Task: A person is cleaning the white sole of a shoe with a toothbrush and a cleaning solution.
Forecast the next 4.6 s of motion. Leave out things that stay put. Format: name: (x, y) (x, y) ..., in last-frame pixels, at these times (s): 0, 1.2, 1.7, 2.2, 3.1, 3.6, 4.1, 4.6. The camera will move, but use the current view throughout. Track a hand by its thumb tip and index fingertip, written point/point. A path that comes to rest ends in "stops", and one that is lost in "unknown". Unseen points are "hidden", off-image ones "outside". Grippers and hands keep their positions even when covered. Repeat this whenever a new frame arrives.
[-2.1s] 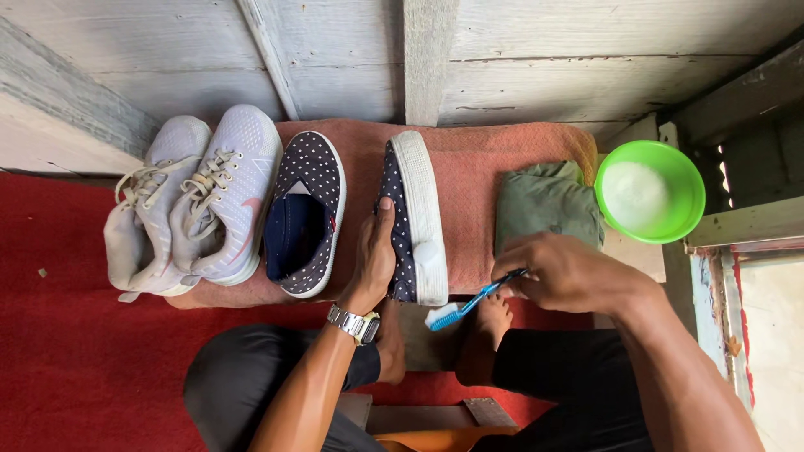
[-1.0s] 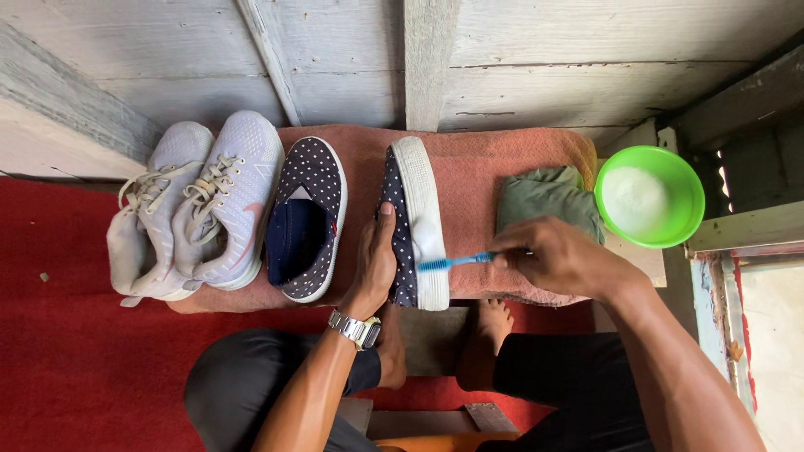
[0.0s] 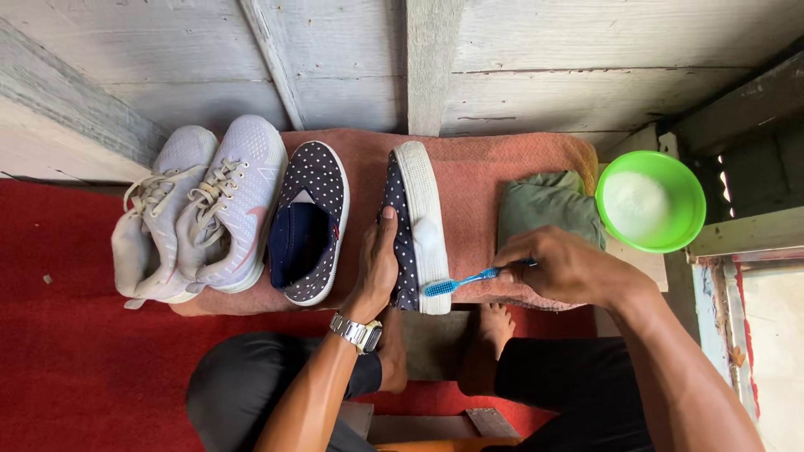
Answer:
blue toothbrush: (480, 276) (485, 257) (480, 266) (473, 219) (469, 191) (471, 217) (474, 246) (476, 194)
left hand: (388, 206)/(399, 242) (389, 209)/(404, 238) (391, 206)/(413, 225) (391, 203)/(412, 231) (390, 204)/(399, 239) (390, 206)/(401, 242) (389, 205)/(396, 241) (404, 212)/(401, 252)
right hand: (512, 262)/(484, 260) (516, 256)/(493, 253) (511, 254)/(488, 265) (501, 220)/(485, 217) (499, 202)/(486, 191) (508, 222)/(481, 219) (506, 232)/(481, 228) (501, 202)/(493, 203)

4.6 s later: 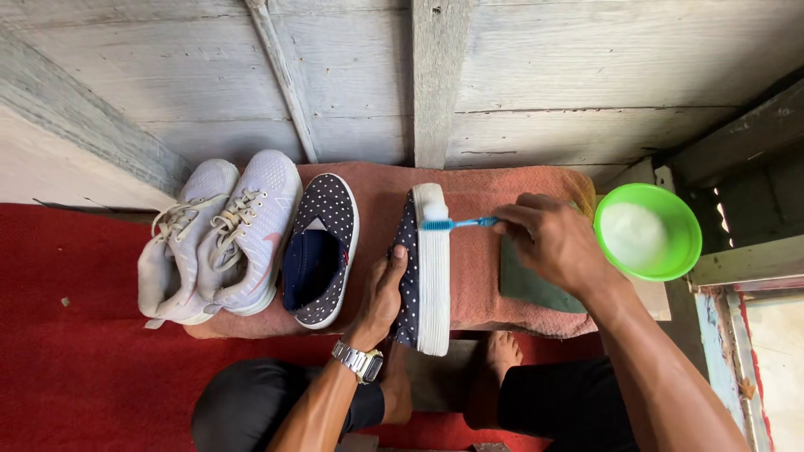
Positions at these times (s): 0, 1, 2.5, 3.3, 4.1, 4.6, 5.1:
blue toothbrush: (477, 222) (475, 227) (464, 190) (458, 196) (464, 206) (465, 211) (470, 205)
left hand: (410, 238)/(407, 276) (406, 236)/(421, 261) (409, 239)/(420, 270) stops
right hand: (502, 231)/(494, 231) (500, 226)/(495, 224) (475, 188)/(485, 197) (468, 190)/(480, 199) (475, 196)/(490, 206) (476, 202)/(492, 215) (481, 202)/(496, 210)

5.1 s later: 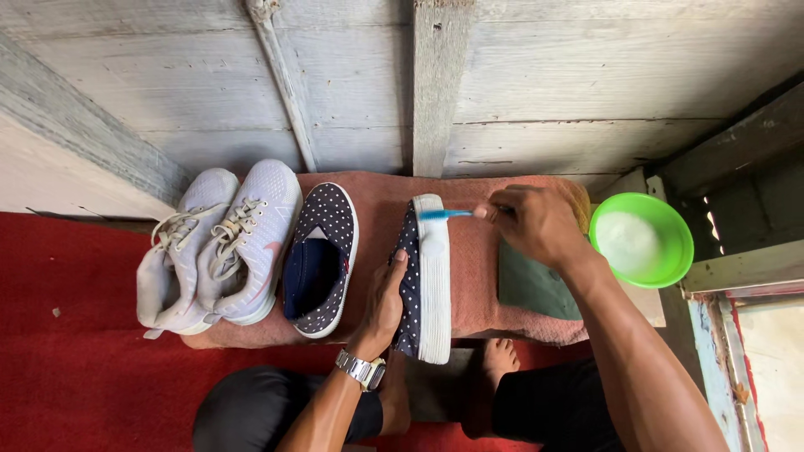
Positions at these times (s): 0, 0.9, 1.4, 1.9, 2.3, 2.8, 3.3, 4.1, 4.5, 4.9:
blue toothbrush: (470, 213) (468, 238) (472, 228) (465, 245) (478, 223) (469, 245) (473, 232) (467, 255) (476, 248) (469, 266)
left hand: (410, 249)/(421, 275) (407, 251)/(416, 278) (405, 249)/(422, 276) (407, 246)/(425, 271) (407, 248)/(427, 272) (407, 234)/(427, 258) (410, 233)/(420, 271) (413, 231)/(430, 258) (409, 233)/(426, 263) (411, 233)/(425, 267)
right hand: (481, 210)/(495, 219) (487, 234)/(485, 233) (484, 232)/(488, 233) (480, 247)/(481, 246) (485, 228)/(494, 231) (492, 236)/(481, 238) (482, 228)/(489, 230) (476, 252)/(481, 251) (487, 250)/(487, 244) (482, 257)/(474, 249)

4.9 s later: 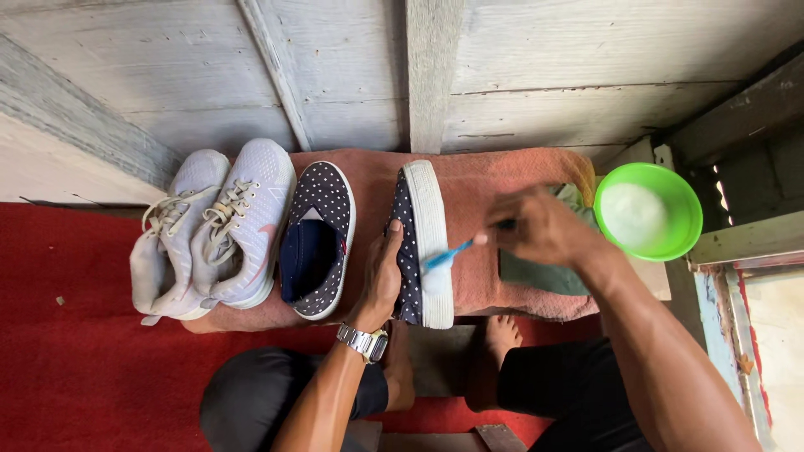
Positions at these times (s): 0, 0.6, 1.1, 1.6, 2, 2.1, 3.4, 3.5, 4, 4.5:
blue toothbrush: (469, 244) (478, 244) (489, 307) (585, 221) (595, 249) (596, 256) (673, 232) (678, 215) (708, 213) (702, 194)
left hand: (407, 211)/(423, 247) (406, 214)/(417, 254) (404, 215)/(409, 251) (398, 222)/(420, 238) (396, 222)/(419, 224) (396, 223)/(418, 221) (399, 222)/(415, 214) (398, 222)/(416, 215) (398, 222)/(415, 213) (397, 217)/(421, 234)
right hand: (482, 234)/(474, 226) (483, 243)/(475, 237) (505, 292)/(512, 293) (621, 229)/(605, 244) (620, 262)/(608, 275) (605, 264)/(618, 286) (715, 252)/(682, 249) (716, 239)/(688, 235) (758, 243)/(739, 247) (731, 207)/(705, 213)

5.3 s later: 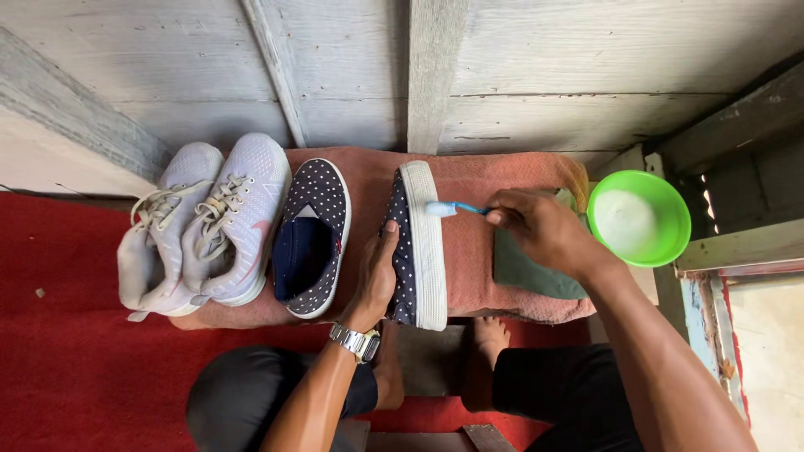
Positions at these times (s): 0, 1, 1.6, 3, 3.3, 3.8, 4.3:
blue toothbrush: (475, 210) (471, 204) (467, 218) (470, 232) (468, 233) (467, 251) (474, 233)
right hand: (489, 216)/(492, 222) (483, 203)/(487, 205) (480, 209)/(487, 207) (486, 229)/(479, 226) (481, 232)/(474, 228) (482, 235)/(474, 234) (489, 234)/(484, 227)

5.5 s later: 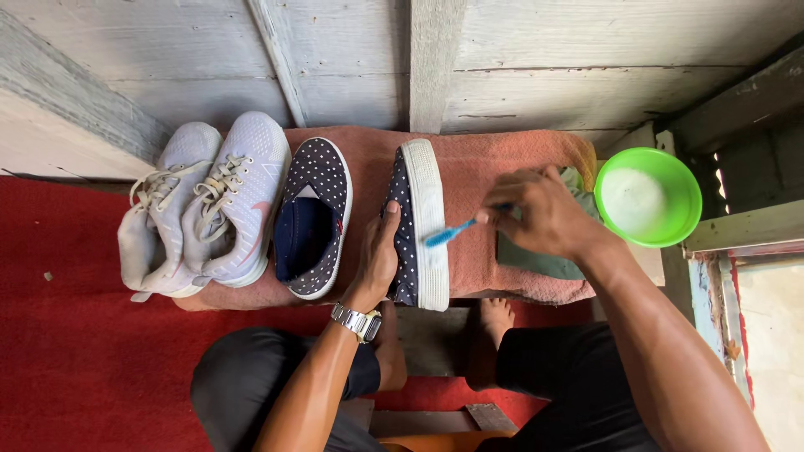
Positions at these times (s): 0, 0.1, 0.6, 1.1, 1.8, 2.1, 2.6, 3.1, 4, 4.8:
blue toothbrush: (469, 223) (463, 249) (470, 205) (466, 232) (461, 245) (465, 248) (458, 253) (460, 258) (457, 274) (464, 246)
right hand: (487, 215)/(476, 207) (481, 232)/(470, 227) (477, 200)/(487, 200) (478, 228)/(480, 216) (474, 238)/(484, 218) (475, 240)/(485, 226) (464, 250)/(483, 230) (466, 259)/(480, 242) (468, 263)/(481, 246) (474, 244)/(490, 224)

